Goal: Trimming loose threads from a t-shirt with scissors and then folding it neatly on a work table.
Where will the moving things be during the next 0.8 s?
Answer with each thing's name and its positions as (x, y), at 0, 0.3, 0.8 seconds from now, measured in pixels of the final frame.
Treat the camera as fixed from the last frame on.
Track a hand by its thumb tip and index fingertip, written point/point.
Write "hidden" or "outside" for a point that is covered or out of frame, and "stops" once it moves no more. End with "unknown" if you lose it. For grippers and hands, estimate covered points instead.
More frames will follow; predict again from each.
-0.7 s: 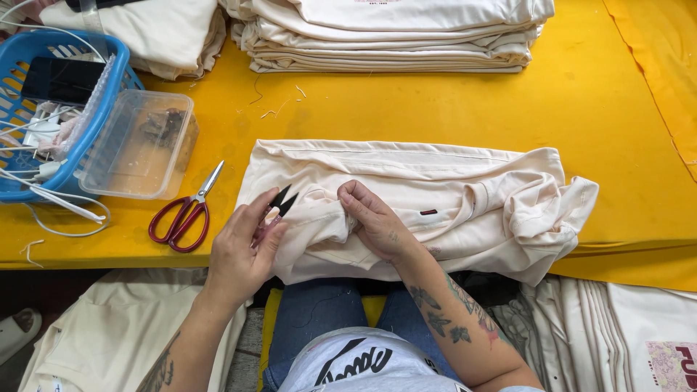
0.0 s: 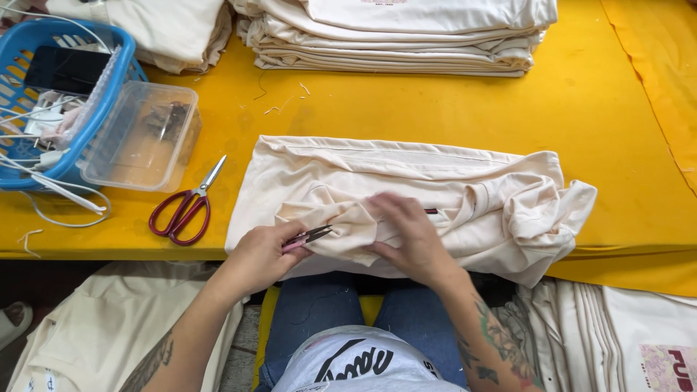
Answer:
small pink thread snips with black blades: (305, 237) (182, 143) hidden
left hand: (309, 259)/(309, 235) (213, 157)/(197, 136) (267, 276)/(253, 253)
right hand: (368, 242)/(373, 205) (501, 191)/(502, 188) (503, 274)/(512, 264)

